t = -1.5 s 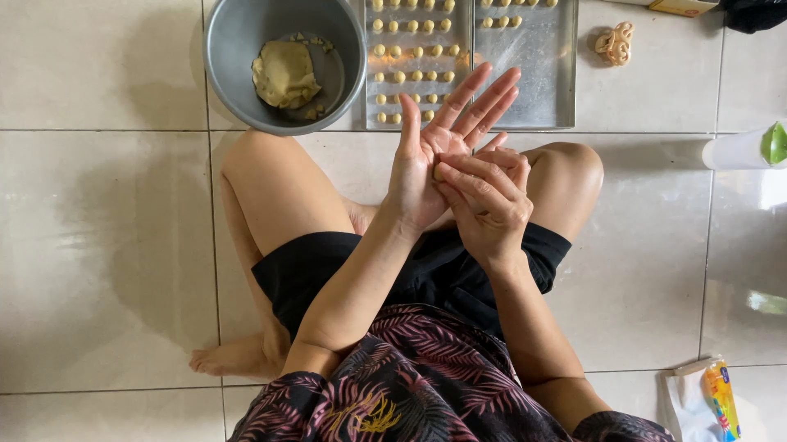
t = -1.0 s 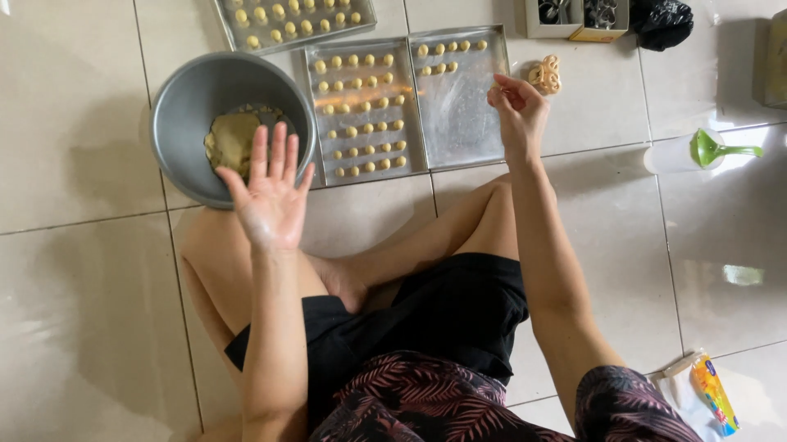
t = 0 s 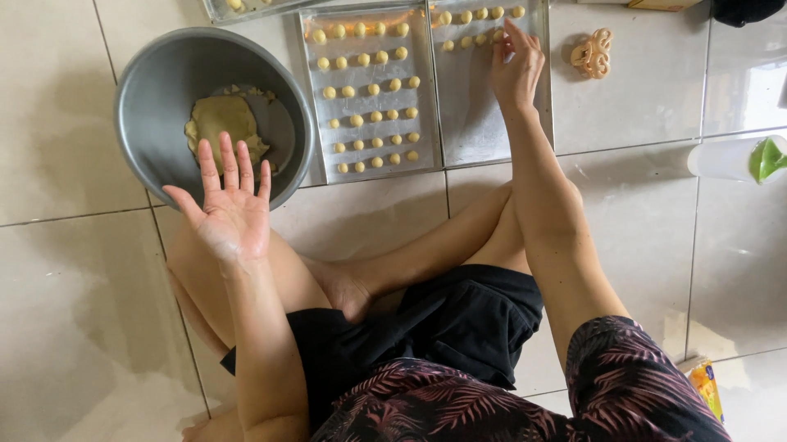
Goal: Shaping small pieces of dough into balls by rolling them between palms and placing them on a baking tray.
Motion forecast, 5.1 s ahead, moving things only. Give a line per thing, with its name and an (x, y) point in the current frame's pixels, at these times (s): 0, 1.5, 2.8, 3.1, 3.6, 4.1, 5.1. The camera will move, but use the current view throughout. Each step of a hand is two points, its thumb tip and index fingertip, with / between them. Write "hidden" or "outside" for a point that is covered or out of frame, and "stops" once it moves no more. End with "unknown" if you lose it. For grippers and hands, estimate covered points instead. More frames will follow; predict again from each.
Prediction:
small yellow dough ball: (498, 37) (517, 56) stops
small yellow dough ball: hidden (398, 143) (410, 270) (432, 294) (442, 324) (462, 329) (450, 312)
left hand: (167, 192)/(206, 143) (267, 107)/(270, 90) (417, 277)/(405, 256) (430, 321)/(428, 313) (440, 337)/(433, 364) (471, 367)/(468, 359) (442, 326)/(438, 310)
right hand: (503, 42)/(505, 19) (391, 149)/(397, 136) (416, 280)/(415, 255) (433, 291)/(439, 294) (446, 315)/(456, 313) (460, 302)/(475, 292) (454, 316)/(461, 295)

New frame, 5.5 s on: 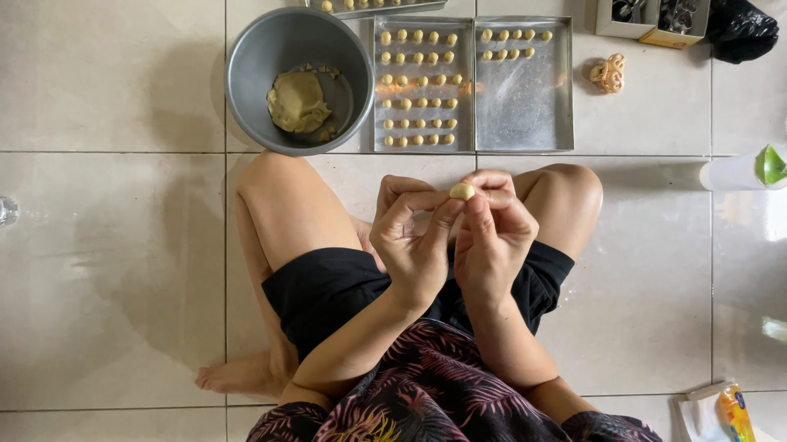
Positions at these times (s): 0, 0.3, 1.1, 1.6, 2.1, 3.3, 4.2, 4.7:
small yellow dough ball: (462, 192) (463, 186) (483, 185) (473, 191) (470, 194) (469, 197) (465, 189) (461, 191)
left hand: (470, 196)/(460, 194) (464, 193)/(455, 192) (462, 198)/(462, 167) (467, 198)/(469, 180) (474, 201)/(469, 184) (461, 200)/(461, 192) (461, 193)/(458, 184) (459, 192)/(456, 171)
right hand: (471, 193)/(461, 193) (468, 193)/(478, 182) (490, 187)/(489, 177) (477, 191)/(485, 181) (475, 186)/(472, 194) (480, 189)/(480, 192) (492, 185)/(464, 180) (451, 204)/(461, 176)

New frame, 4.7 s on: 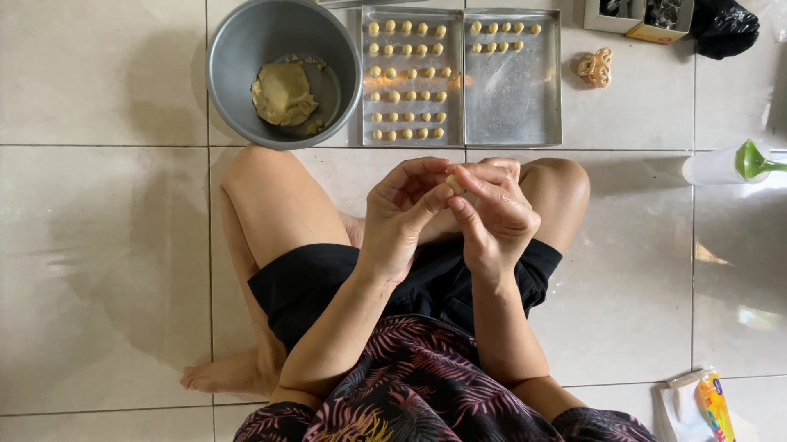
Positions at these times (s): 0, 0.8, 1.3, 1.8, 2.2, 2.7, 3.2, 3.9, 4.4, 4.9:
small yellow dough ball: (454, 184) (459, 194) (461, 194) (461, 198) (418, 182) hidden hidden (460, 180) (462, 174) (501, 109)
left hand: (452, 185)/(449, 164) (449, 187)/(455, 197) (452, 191)/(461, 197) (454, 190)/(457, 192) (393, 115)/(458, 88) (386, 131)/(478, 100) (391, 142)/(483, 103) (399, 108)/(486, 79) (390, 102)/(484, 65) (261, 124)/(309, 89)
right hand: (444, 198)/(454, 170) (459, 199)/(454, 175) (483, 195)/(465, 171) (448, 209)/(452, 175) (434, 204)/(429, 167) (360, 296)/(335, 166) (385, 225)/(390, 99) (450, 188)/(461, 179) (454, 185)/(465, 173) (555, 95)/(560, 80)

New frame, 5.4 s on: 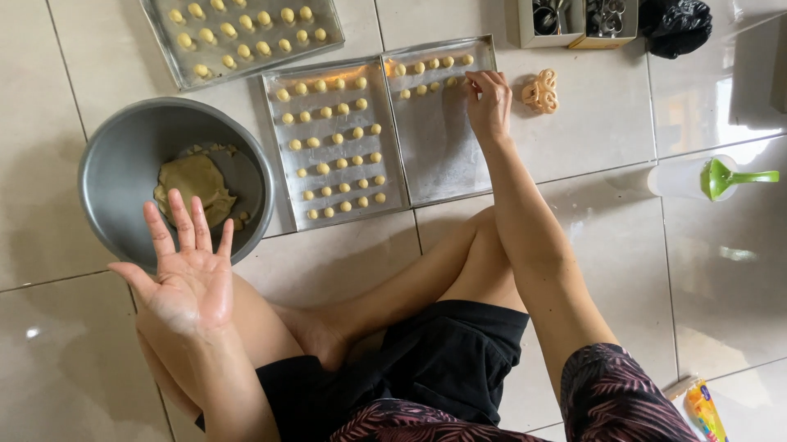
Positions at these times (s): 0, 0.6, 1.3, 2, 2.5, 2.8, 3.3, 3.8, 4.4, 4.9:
small yellow dough ball: hidden hidden hidden (220, 192) (438, 282) (394, 382) outside outside outside (388, 431)
left hand: (114, 270)/(150, 208) (101, 222)/(85, 193) (249, 153)/(251, 144) (222, 149)/(229, 144) (260, 168)/(252, 135) (382, 422)/(383, 402) outside outside outside outside
right hand: (471, 87)/(465, 73) (468, 106)/(470, 84) (262, 145)/(253, 146) (218, 203)/(229, 191) (442, 285)/(461, 258) (399, 361)/(415, 350) (381, 435)/(383, 395) outside (394, 440)/(403, 397) (405, 386)/(419, 372)

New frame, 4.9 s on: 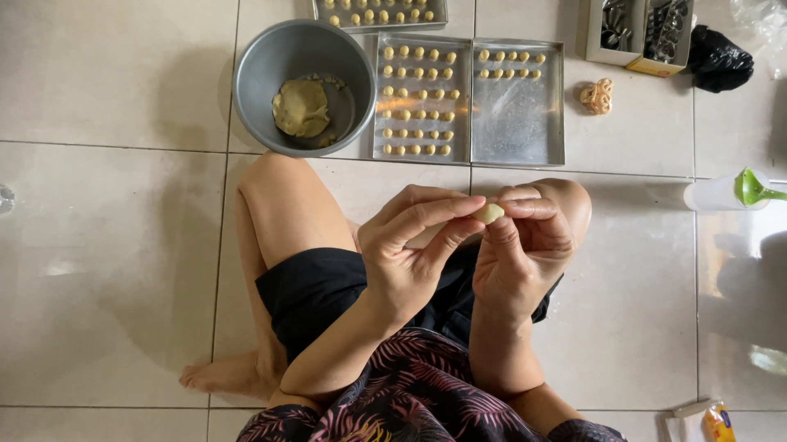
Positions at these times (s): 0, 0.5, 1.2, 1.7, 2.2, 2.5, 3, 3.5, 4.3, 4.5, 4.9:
small yellow dough ball: (489, 214) (493, 197) (494, 167) (487, 188) (476, 187) (473, 180) (467, 180) (463, 185) (455, 187) (461, 190) (450, 195)
left hand: (487, 217)/(480, 197) (489, 208)/(478, 193) (482, 208)/(488, 185) (489, 194)/(492, 168) (474, 189)/(477, 162) (470, 182)/(471, 164) (468, 184)/(464, 162) (462, 186)/(462, 170) (464, 193)/(465, 172) (460, 192)/(461, 176) (454, 203)/(452, 186)
right hand: (496, 213)/(506, 209) (489, 202)/(502, 200) (486, 200)/(496, 184) (493, 186)/(500, 183) (484, 188)/(492, 184) (458, 193)/(480, 172) (465, 193)/(479, 173) (456, 196)/(471, 182) (462, 192)/(469, 191) (454, 190)/(474, 176) (450, 193)/(456, 196)

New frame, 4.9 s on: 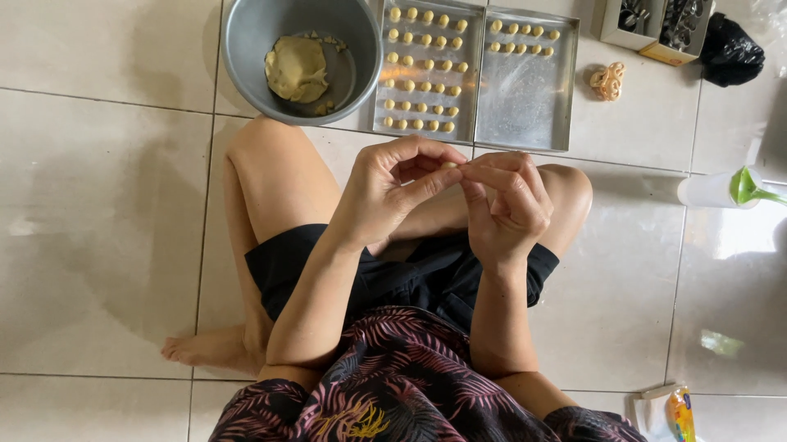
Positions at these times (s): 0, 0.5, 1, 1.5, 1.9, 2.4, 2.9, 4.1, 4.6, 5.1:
small yellow dough ball: (459, 169) (403, 230) (349, 217) (364, 231) hidden hidden hidden hidden hidden hidden
left hand: (463, 178)/(462, 160) (407, 241)/(405, 226) (360, 229)/(355, 221) (367, 238)/(369, 176) (338, 177)/(451, 146) (343, 219)/(428, 159) (349, 210)/(457, 167) (358, 203)/(446, 172) (349, 180)/(423, 151) (380, 196)/(467, 175)
right hand: (458, 168)/(465, 171) (404, 223)/(404, 226) (659, 161)/(659, 162) (377, 244)/(372, 203) (384, 234)/(390, 226) (365, 339)/(333, 223) (351, 400)/(300, 298) (372, 254)/(370, 180) (375, 321)/(358, 207) (360, 343)/(343, 226)

